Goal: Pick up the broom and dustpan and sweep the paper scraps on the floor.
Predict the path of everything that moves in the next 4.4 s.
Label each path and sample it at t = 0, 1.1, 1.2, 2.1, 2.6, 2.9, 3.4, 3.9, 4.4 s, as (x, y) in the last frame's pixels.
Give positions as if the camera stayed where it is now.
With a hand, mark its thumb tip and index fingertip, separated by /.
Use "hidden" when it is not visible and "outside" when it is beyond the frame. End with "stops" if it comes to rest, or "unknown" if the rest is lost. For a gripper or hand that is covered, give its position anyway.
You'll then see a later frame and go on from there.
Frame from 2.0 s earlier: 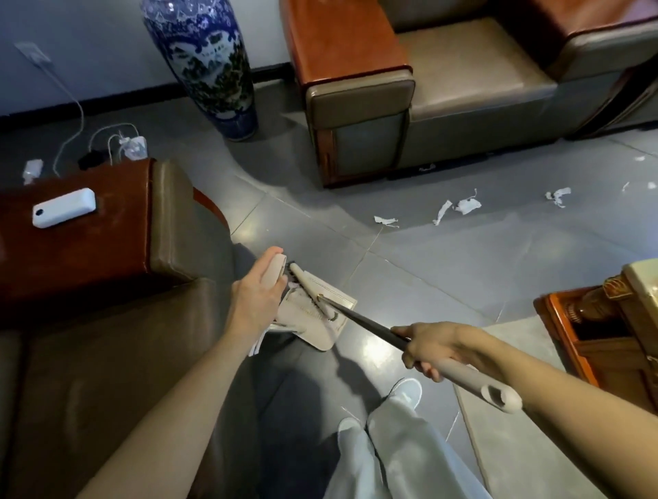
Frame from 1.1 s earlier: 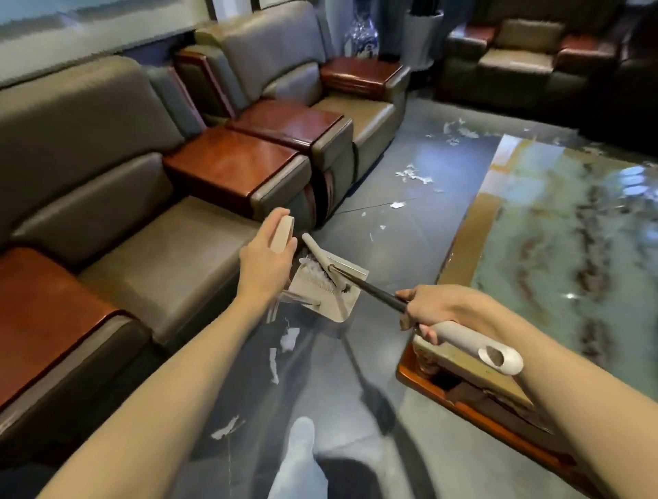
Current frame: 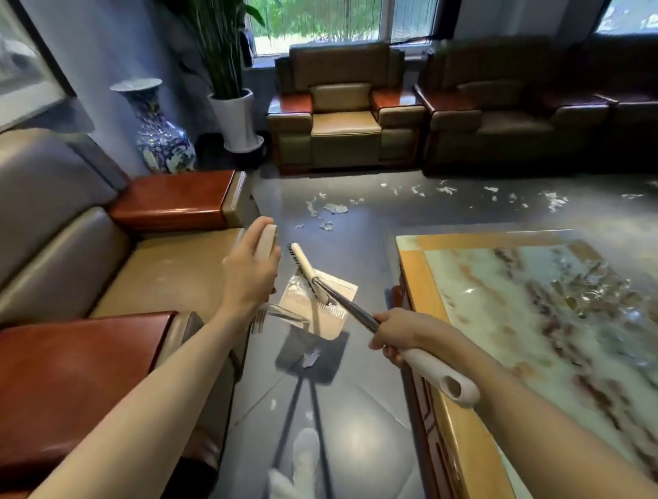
broom with metal shaft and white grip: (360, 315) (428, 125) (439, 120) (594, 84) outside outside outside outside outside
beige long-handled dustpan: (314, 306) (413, 105) (426, 101) (586, 68) outside outside outside outside outside
large wad of white paper scraps: (299, 287) (413, 99) (425, 95) (588, 63) outside outside outside outside outside
left hand: (278, 244)/(273, 220) (414, 82)/(417, 69) (429, 80)/(432, 67) (596, 46)/(601, 37) outside outside outside outside outside
right hand: (369, 344)/(362, 334) (425, 131)/(426, 131) (435, 126)/(436, 126) (587, 90)/(590, 87) outside outside outside outside outside

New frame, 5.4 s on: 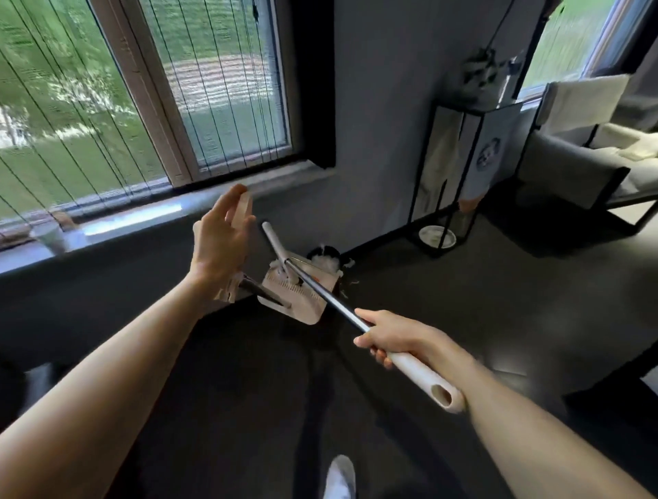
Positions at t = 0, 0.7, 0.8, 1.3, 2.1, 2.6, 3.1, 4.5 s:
broom with metal shaft and white grip: (347, 314) (391, 238) (406, 234) (455, 223) (474, 232) (466, 232) stops
beige long-handled dustpan: (296, 290) (343, 188) (352, 190) (373, 204) (381, 209) (374, 192) (380, 209) (383, 187)
large wad of white paper scraps: (285, 273) (366, 206) (378, 207) (388, 211) (391, 213) (388, 212) (388, 222) (323, 266)
left hand: (248, 215)/(244, 185) (359, 198)/(359, 187) (367, 204)/(367, 181) (418, 239)/(412, 231) (415, 255)/(415, 235) (403, 252)/(400, 238) (417, 272)/(412, 260) (432, 255)/(430, 238)
right hand: (356, 340)/(351, 305) (402, 250)/(398, 242) (418, 246)/(412, 238) (474, 234)/(463, 227) (489, 243)/(478, 238) (481, 242)/(471, 237) stops

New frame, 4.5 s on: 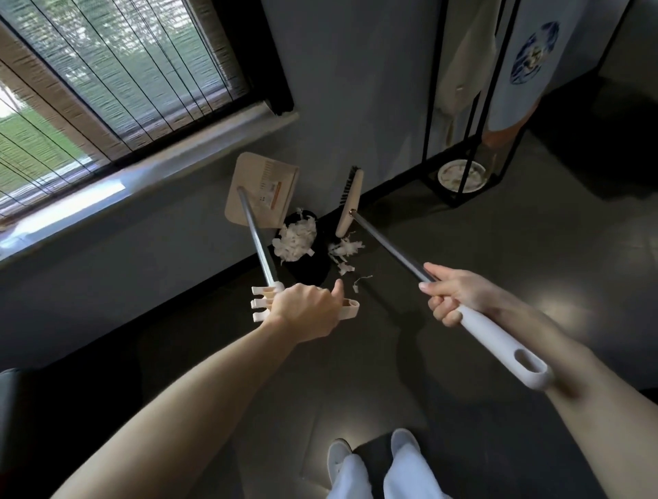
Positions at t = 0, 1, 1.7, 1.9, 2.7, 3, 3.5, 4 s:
broom with metal shaft and white grip: (407, 261) (407, 269) (405, 299) (398, 293) outside outside outside hidden
beige long-handled dustpan: (260, 196) (250, 197) (284, 229) (266, 229) outside outside hidden hidden
left hand: (340, 300)/(346, 266) (305, 254)/(291, 241) (337, 283)/(310, 254) (318, 268)/(285, 244) outside outside unknown
right hand: (418, 288)/(419, 264) (413, 289)/(415, 266) (412, 318)/(412, 293) (407, 317)/(407, 287) outside outside unknown

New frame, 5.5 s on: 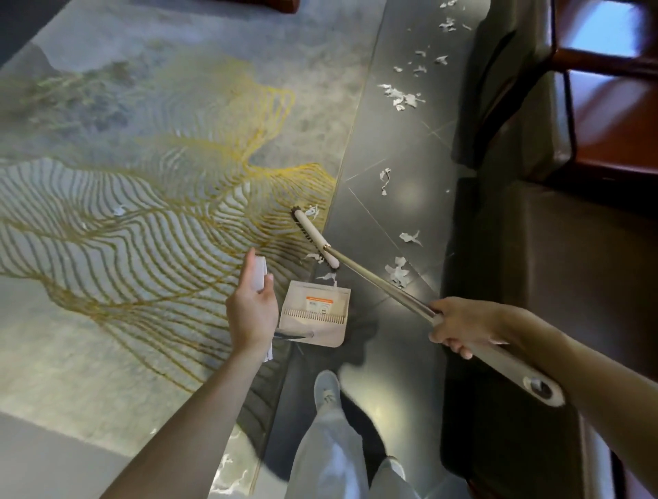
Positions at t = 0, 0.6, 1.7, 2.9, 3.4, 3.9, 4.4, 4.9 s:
broom with metal shaft and white grip: (396, 294) (376, 276) (329, 183) (441, 215) (439, 261) (423, 247) (418, 256) (407, 271)
beige long-handled dustpan: (311, 316) (292, 274) (267, 173) (351, 200) (393, 199) (360, 189) (352, 198) (353, 196)
small clump of white paper scraps: (398, 272) (398, 272) (398, 272) (398, 272) (372, 270) hidden hidden hidden
left hand: (267, 274)/(249, 249) (258, 220)/(243, 201) (218, 126)/(211, 112) (358, 178)/(368, 154) (395, 160)/(403, 140) (381, 155)/(397, 136) (390, 147)/(410, 131) (389, 157)/(409, 141)
right hand: (433, 342)/(419, 322) (431, 304)/(400, 286) (357, 202)/(340, 194) (447, 253)/(447, 240) (463, 301)/(454, 275) (414, 283)/(435, 262) (397, 284)/(420, 271) (391, 304)/(418, 283)

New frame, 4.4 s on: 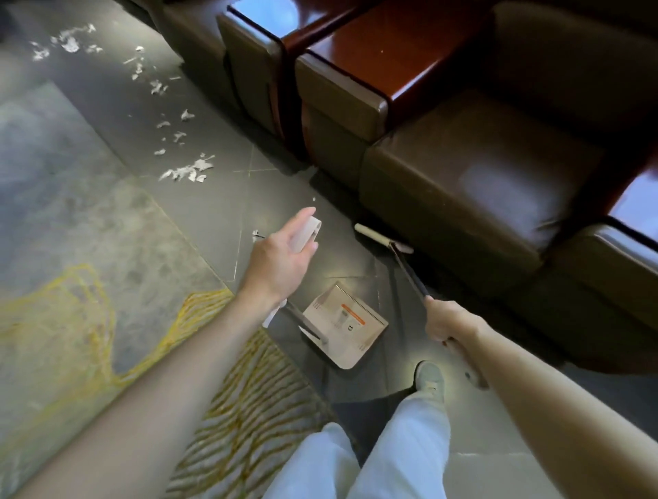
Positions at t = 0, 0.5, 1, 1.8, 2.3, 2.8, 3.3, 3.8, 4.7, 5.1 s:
broom with metal shaft and white grip: (416, 285) (464, 321) (458, 327) (323, 159) (305, 164) (335, 95) (335, 99) (224, 43) (161, 11) (116, 20)
beige long-handled dustpan: (340, 325) (344, 325) (363, 306) (284, 209) (239, 171) (271, 115) (275, 83) (174, 48) (106, 19) (86, 26)
twisted white paper strip: (257, 237) (257, 237) (257, 237) (257, 237) (270, 267) hidden hidden hidden hidden hidden
pile of torn white paper scraps: (188, 170) (188, 170) (188, 170) (188, 170) (188, 170) (188, 170) (188, 170) (188, 170) (184, 181) (179, 192)
left hand: (313, 238)/(312, 205) (329, 250)/(325, 214) (324, 249)/(316, 219) (213, 194)/(193, 181) (180, 150)/(162, 141) (228, 98)/(218, 87) (237, 70)/(227, 58) (131, 42)/(115, 28) (63, 17)/(51, 18) (48, 27)/(32, 26)
right hand: (440, 330)/(430, 293) (514, 376)/(481, 318) (525, 367)/(469, 328) (360, 174)/(354, 176) (339, 161)/(347, 162) (364, 92)/(355, 90) (367, 86)/(352, 92) (255, 39)/(244, 38) outside/(172, 7) (141, 2)/(127, 16)

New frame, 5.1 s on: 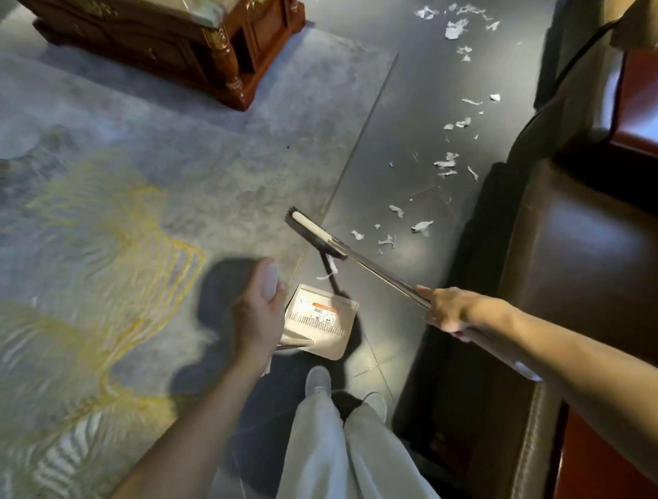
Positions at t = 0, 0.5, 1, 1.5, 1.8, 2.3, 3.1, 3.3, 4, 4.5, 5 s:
broom with metal shaft and white grip: (396, 284) (414, 290) (464, 188) (482, 210) (503, 183) (457, 168) (476, 95) (500, 86) (510, 91) (457, 106) (517, 84)
beige long-handled dustpan: (318, 323) (321, 265) (387, 193) (407, 171) (414, 147) (413, 121) (439, 56) (451, 49) (445, 32) (412, 49) (435, 50)
pile of torn white paper scraps: (305, 312) (317, 280) (340, 253) hidden hidden hidden hidden hidden hidden hidden hidden
few white paper shreds: (446, 165) (446, 165) (446, 165) (446, 165) (446, 165) (446, 165) (446, 165) (446, 165) (439, 168) (376, 186) (395, 181)
left hand: (279, 285)/(271, 262) (302, 223)/(301, 200) (351, 150)/(353, 134) (373, 128)/(377, 110) (396, 102)/(398, 87) (420, 70)/(426, 55) (422, 19)/(421, 7) (429, 15)/(431, 2) (417, 13)/outside (414, 25)/(424, 8) (437, 18)/(443, 6)
right hand: (442, 323)/(416, 285) (439, 318)/(430, 292) (487, 221)/(478, 202) (512, 235)/(493, 216) (525, 214)/(521, 194) (471, 187)/(466, 178) (496, 108)/(479, 105) (526, 98)/(505, 93) (528, 106)/(521, 101) (474, 117)/(467, 117) (521, 101)/(526, 94)

